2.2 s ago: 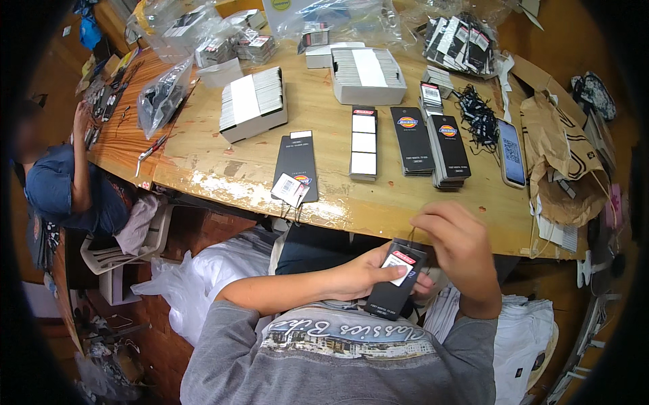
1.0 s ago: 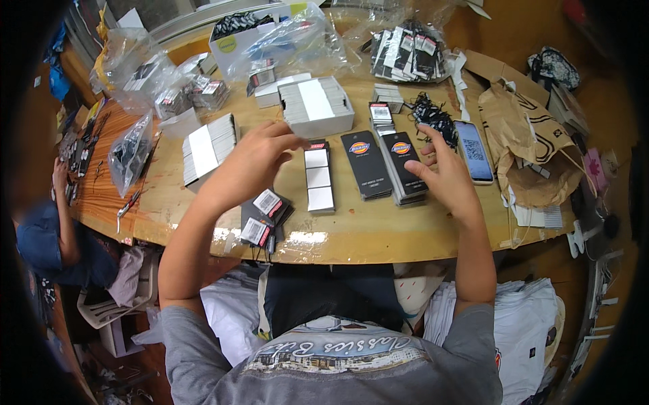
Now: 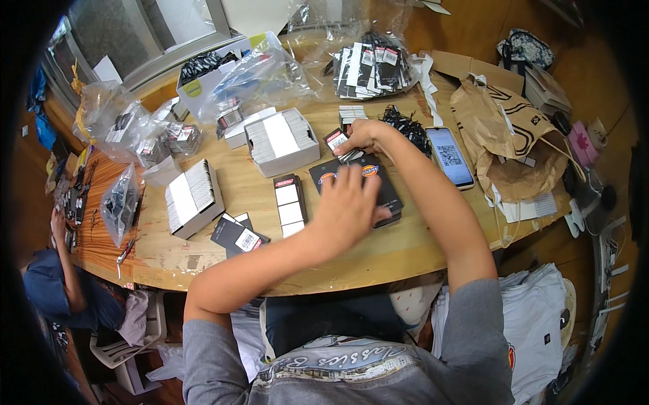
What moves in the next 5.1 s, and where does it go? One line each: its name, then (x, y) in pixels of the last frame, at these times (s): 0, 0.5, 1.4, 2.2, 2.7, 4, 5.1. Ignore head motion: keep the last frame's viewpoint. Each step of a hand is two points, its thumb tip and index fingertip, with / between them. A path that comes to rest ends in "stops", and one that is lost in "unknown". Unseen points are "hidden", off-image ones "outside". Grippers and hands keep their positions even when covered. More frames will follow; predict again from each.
tall stack of black Dickies tags: (381, 192) (378, 169) (321, 126) stops
stack of small barcode tags: (340, 144) (388, 106) (386, 186) (378, 200) stops
long white tag with red header: (290, 206) (290, 206) (290, 213) (281, 182) (310, 198) (319, 191) (342, 184)
black Dickies hang tag: (327, 180) (327, 180) (327, 180) (333, 194) (319, 173) (332, 163) (363, 151)
small barcode tag with red header: hidden hidden hidden hidden hidden (337, 148) (374, 139)
black cord with plastic seal: hidden hidden hidden hidden hidden (423, 151) (399, 126)
left hand: (382, 211)/(370, 179) (393, 204)/(400, 185) (285, 211)/(278, 173) (275, 164)/(269, 149) (310, 151)/(312, 147) (328, 142)/(328, 134) (365, 127)/(366, 121)
right hand: (338, 156)/(347, 146) (381, 121)/(384, 96) (381, 191)/(388, 158) (338, 191)/(329, 157) (328, 143)/(327, 135) (424, 153)/(424, 145) (401, 129)/(396, 117)

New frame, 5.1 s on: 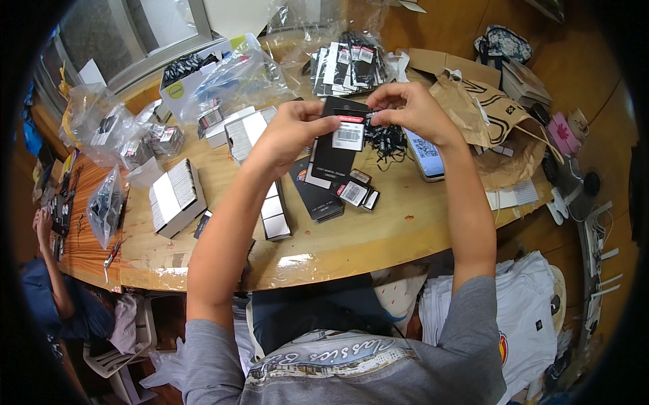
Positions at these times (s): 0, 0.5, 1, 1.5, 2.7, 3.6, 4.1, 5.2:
long white tag with red header: (318, 174) (257, 184) (266, 201) (270, 204) hidden hidden hidden (265, 201)
black Dickies hang tag: (338, 142) (267, 156) (279, 170) (265, 164) (283, 187) (293, 175) (280, 184) (289, 185)
small barcode tag with red header: (349, 132) (273, 141) (287, 156) (270, 150) (287, 187) (286, 187) (285, 188) hidden
black cord with plastic seal: (373, 118) (328, 111) (340, 107) (373, 227) (311, 230) (306, 231) (307, 228) (317, 243)
left hand: (340, 120)/(341, 115) (259, 130)/(266, 124) (275, 145)/(281, 139) (257, 141)/(261, 131) (272, 194)/(288, 162) (271, 191)/(284, 166) (268, 187)/(268, 166) (268, 202)/(278, 190)
right hand: (375, 121)/(370, 110) (408, 100)/(407, 98) (458, 55)/(447, 54) (347, 154)/(331, 132) (301, 166)/(304, 166) (302, 173)/(305, 171) (295, 186)/(301, 181) (295, 192)/(305, 187)

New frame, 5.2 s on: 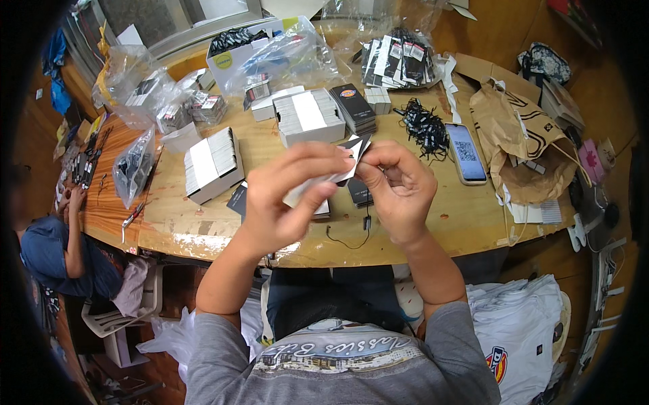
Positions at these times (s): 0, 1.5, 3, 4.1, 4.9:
long white tag with red header: (322, 172) hidden (354, 247) hidden hidden
black Dickies hang tag: (350, 160) (343, 194) (357, 248) (226, 236) hidden
black cord with plastic seal: (367, 222) (373, 174) (398, 224) (274, 264) (266, 264)
left hand: (325, 174)/(340, 162) (337, 170)/(346, 158) (376, 281)/(355, 210) (217, 236)/(240, 221) (310, 188)/(304, 147)
right hand: (353, 168)/(363, 164) (381, 182)/(379, 166) (399, 232)/(407, 216) (298, 286)/(287, 274) (365, 166)/(352, 138)

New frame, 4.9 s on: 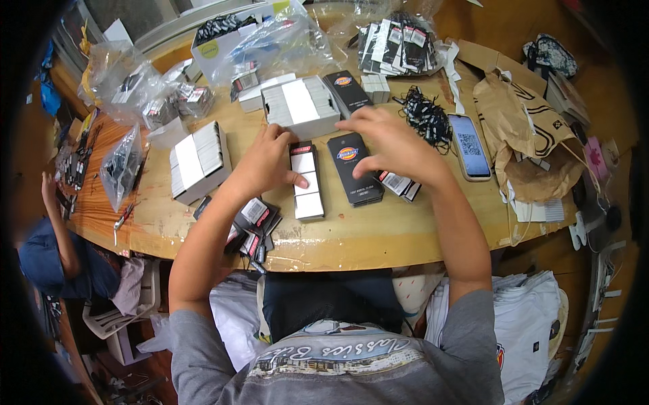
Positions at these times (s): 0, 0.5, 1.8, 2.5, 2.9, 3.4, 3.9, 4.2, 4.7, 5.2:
long white tag with red header: (305, 180) (305, 178) (320, 195) (336, 151) (359, 150) (366, 188) (368, 192) (358, 192) (373, 204) (333, 208)
black Dickies hang tag: (354, 168) (343, 150) (328, 163) (346, 151) (368, 146) (339, 148) (340, 153) (343, 149) (379, 168) (334, 182)
small barcode tag with red header: hidden (394, 179) (394, 179) (393, 155) (385, 138) (352, 130) (354, 136) (358, 133) (394, 159) (342, 177)
black cord with plastic seal: hidden hidden hidden hidden hidden hidden (426, 134) (449, 93) (410, 134) (349, 141)
left hand: (303, 185)/(295, 141) (296, 174)/(290, 125) (322, 137)/(317, 134) (346, 142)/(331, 141) (369, 153)/(366, 140) (340, 128)/(337, 117) (342, 133)/(340, 124) (347, 132)/(349, 123) (385, 155)/(388, 145) (329, 173)/(334, 163)
right hand: (361, 164)/(347, 133) (338, 135)/(334, 115) (377, 155)/(369, 130) (401, 149)/(399, 136) (391, 135)/(394, 122) (442, 142)/(439, 139) (429, 132)/(427, 127) (458, 80)/(456, 77) (414, 137)/(404, 131) (459, 113)/(456, 108)

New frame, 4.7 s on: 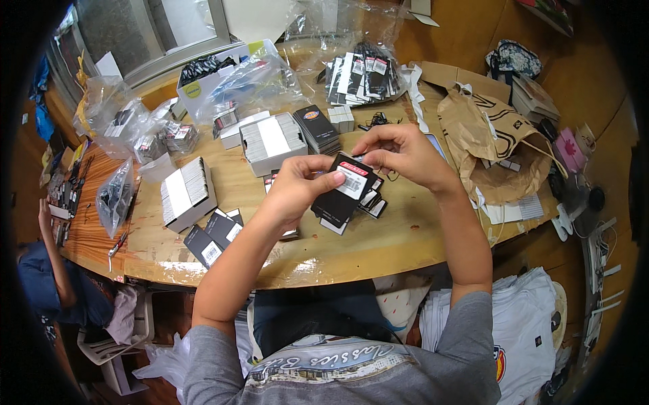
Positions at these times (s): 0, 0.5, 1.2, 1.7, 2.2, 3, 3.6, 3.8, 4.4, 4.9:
long white tag with red header: (333, 218) (296, 220) (271, 227) (313, 260) (300, 236) (294, 223) (293, 188) hidden hidden hidden
black Dickies hang tag: (343, 189) (302, 204) (274, 226) (316, 246) (297, 211) (304, 217) (302, 207) (312, 208) (330, 202) (316, 216)
small barcode tag with red header: (351, 179) (305, 197) (277, 216) (324, 238) (318, 199) (309, 216) (328, 207) (317, 216) stops
black cord with plastic seal: (365, 156) (315, 168) (290, 188) (376, 259) (334, 247) (331, 247) (328, 223) (333, 261) (336, 254) (326, 264)
left hand: (344, 177)/(348, 168) (295, 195)/(300, 187) (260, 214)/(261, 208) (311, 236)/(315, 226) (310, 200)/(297, 176) (305, 222)/(310, 203) (298, 217)/(299, 183) (301, 223)/(303, 194) (291, 228)/(320, 193) (299, 221)/(302, 212)
right hand: (368, 158)/(360, 154) (410, 131)/(408, 127) (363, 194)/(351, 189) (455, 149)/(449, 146) (348, 203)/(344, 195) (328, 210)/(339, 206) (335, 209)/(347, 205) (330, 214)/(340, 210) (336, 208)/(344, 202) (324, 223)/(331, 221)

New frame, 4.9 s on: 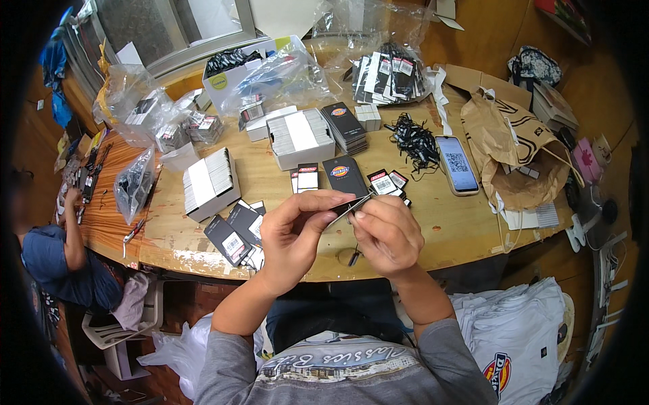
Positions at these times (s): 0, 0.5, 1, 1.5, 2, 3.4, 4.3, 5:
long white tag with red header: hidden hidden (348, 214) (325, 241) (349, 256) (320, 291) (310, 307) hidden
black Dickies hang tag: (347, 210) (349, 208) (354, 216) (332, 231) (356, 256) (323, 289) (327, 329) (238, 231)
small barcode tag with red header: (348, 212) hidden hidden hidden hidden hidden hidden (240, 244)
black cord with plastic seal: (354, 258) (349, 241) (346, 250) (346, 254) (375, 242) (367, 248) (384, 272) (294, 268)
left hand: (330, 214)/(334, 205) (331, 221)/(338, 211) (334, 227)/(348, 218) (331, 214)/(331, 210) (271, 207)/(274, 201) (362, 254)/(347, 214) (310, 323)/(315, 307) (225, 247)/(223, 243)
right hand: (354, 217)/(362, 215) (351, 216)/(359, 211) (351, 220)/(364, 214) (343, 223)/(350, 215) (373, 256)/(370, 243) (372, 252)/(379, 242) (385, 280)/(398, 265) (327, 289)/(311, 274)

